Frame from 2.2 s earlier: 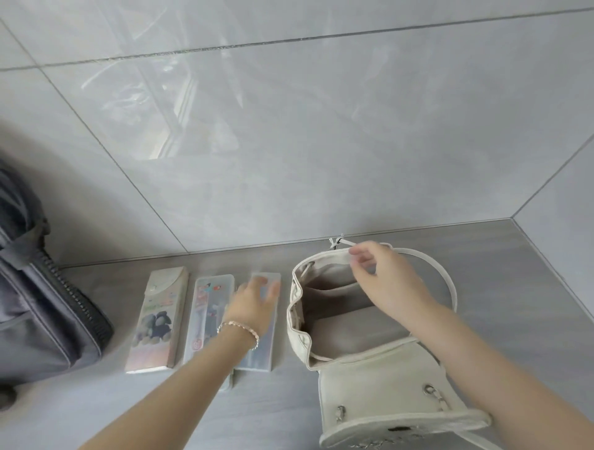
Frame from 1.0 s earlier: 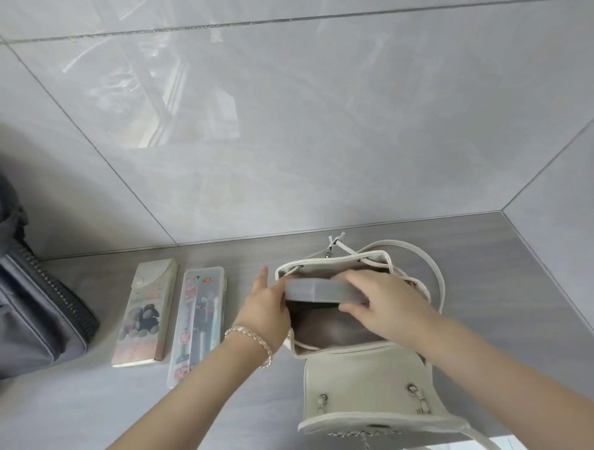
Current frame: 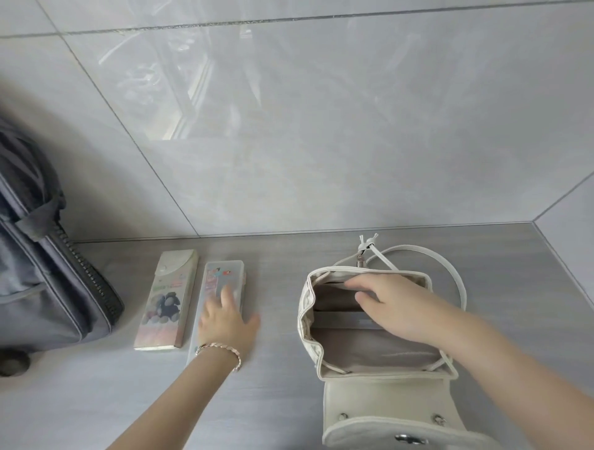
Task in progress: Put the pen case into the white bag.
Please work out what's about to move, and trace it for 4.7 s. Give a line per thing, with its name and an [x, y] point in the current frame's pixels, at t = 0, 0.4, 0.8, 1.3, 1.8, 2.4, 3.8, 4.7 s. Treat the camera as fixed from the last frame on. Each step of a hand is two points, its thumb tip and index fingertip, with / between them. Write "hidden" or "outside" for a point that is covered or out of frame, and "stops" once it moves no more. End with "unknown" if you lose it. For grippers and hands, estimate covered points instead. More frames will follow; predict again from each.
clear pen case with stickers: [219, 302] [240, 288] [355, 263] [387, 265] [443, 237] [372, 317] [389, 299] [383, 298]
white quilted bag: [373, 339] [373, 339] [373, 339] [394, 345] [399, 332] [390, 337] [396, 329] [394, 329]
left hand: [254, 312]/[228, 286] [259, 297]/[220, 264] [387, 308]/[317, 231] [330, 293]/[338, 293] [329, 299]/[361, 254] [327, 310]/[350, 259] [326, 302]/[345, 262] [324, 299]/[349, 260]
right hand: [353, 289]/[335, 279] [340, 271]/[326, 280] [343, 263]/[329, 257] [379, 264]/[372, 247] [412, 278]/[413, 241] [407, 329]/[373, 292] [331, 309]/[325, 281] [392, 300]/[400, 295]

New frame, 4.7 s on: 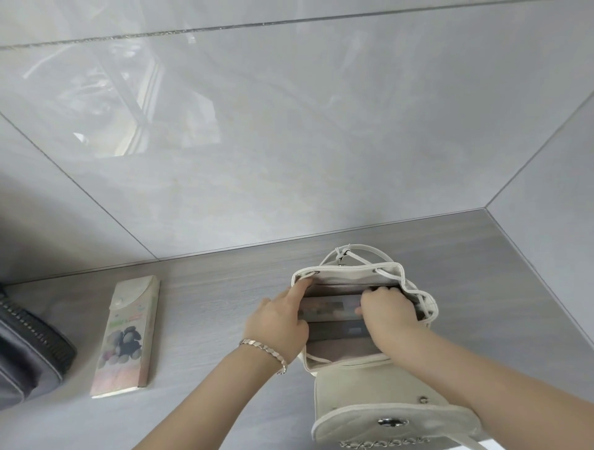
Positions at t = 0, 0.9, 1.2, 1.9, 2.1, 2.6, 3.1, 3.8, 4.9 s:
clear pen case with stickers: [351, 307] [341, 318] [341, 318] hidden hidden hidden hidden hidden hidden
white and pink printed pen case: [125, 336] [138, 333] [224, 282] [364, 315] [366, 307] [360, 316] [356, 305] [350, 321] [350, 319]
white quilted bag: [364, 339] [365, 340] [368, 338] [378, 335] [377, 331] [374, 335] [372, 330] [376, 339] [373, 341]
left hand: [293, 315]/[315, 270] [164, 343]/[127, 338] [235, 312]/[230, 262] [342, 347]/[364, 313] [358, 334]/[375, 297] [345, 312]/[319, 274] [310, 301]/[290, 304] [322, 335]/[294, 328] [296, 282]/[290, 291]
right hand: [362, 304]/[370, 298] [339, 292]/[327, 280] [382, 263]/[361, 261] [415, 274]/[405, 263] [401, 279]/[395, 262] [341, 339]/[329, 272] [342, 339]/[332, 270] [317, 346]/[326, 297] [316, 329]/[332, 291]

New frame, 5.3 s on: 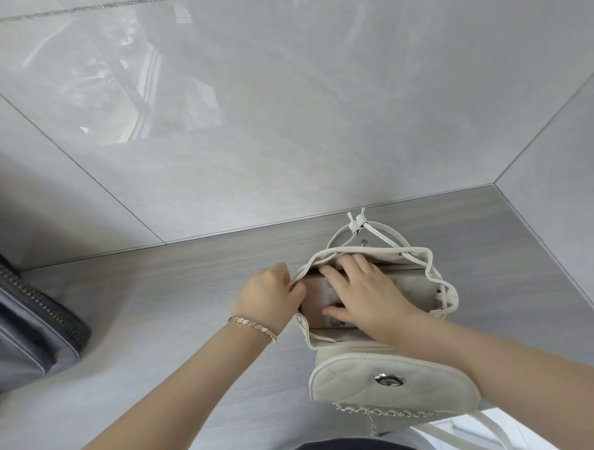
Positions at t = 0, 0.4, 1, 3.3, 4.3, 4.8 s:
white quilted bag: [376, 320] [372, 317] [376, 322] [347, 279] [350, 285] [349, 284]
left hand: [295, 275]/[287, 288] [303, 288]/[290, 306] [316, 273]/[325, 261] [331, 322]/[376, 286] [387, 284]/[371, 273] [376, 277]/[367, 274]
right hand: [328, 332]/[332, 290] [316, 297]/[327, 278] [338, 234]/[364, 251] [339, 331]/[373, 350] [348, 295]/[352, 300] [351, 305]/[360, 319]

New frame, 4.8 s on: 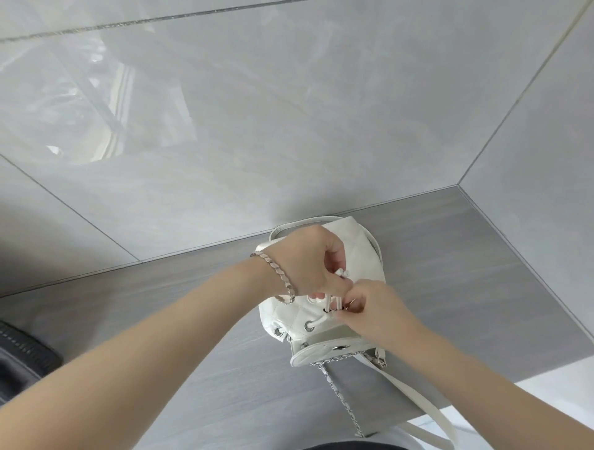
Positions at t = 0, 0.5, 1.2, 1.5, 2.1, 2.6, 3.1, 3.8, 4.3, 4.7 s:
white quilted bag: [325, 289] [325, 288] [325, 290] [324, 289] [323, 287] [319, 279] [325, 278] stops
left hand: [347, 281]/[337, 278] [348, 277]/[341, 275] [336, 300]/[327, 292] [286, 275]/[282, 256] [340, 287]/[336, 292] [339, 286]/[329, 295] [341, 281]/[340, 270] [332, 275]/[318, 267] [333, 279]/[316, 272] [332, 278]/[315, 273]
right hand: [327, 310]/[336, 323] [322, 314]/[320, 309] [333, 326]/[336, 325] [337, 304]/[343, 298] [336, 342]/[339, 335] [329, 288]/[336, 291] [340, 286]/[345, 281] [335, 288]/[332, 278] [335, 290]/[337, 300] [353, 298]/[368, 297]

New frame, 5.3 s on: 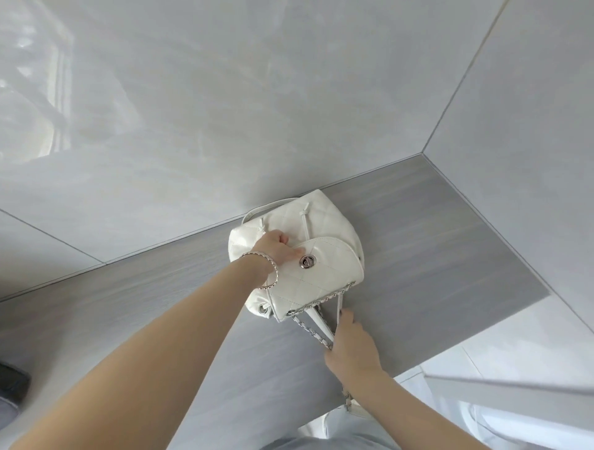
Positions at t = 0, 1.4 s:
white quilted bag: [297, 254] [384, 223]
left hand: [302, 248]/[283, 245] [401, 218]/[401, 205]
right hand: [332, 341]/[344, 313] [454, 206]/[428, 196]

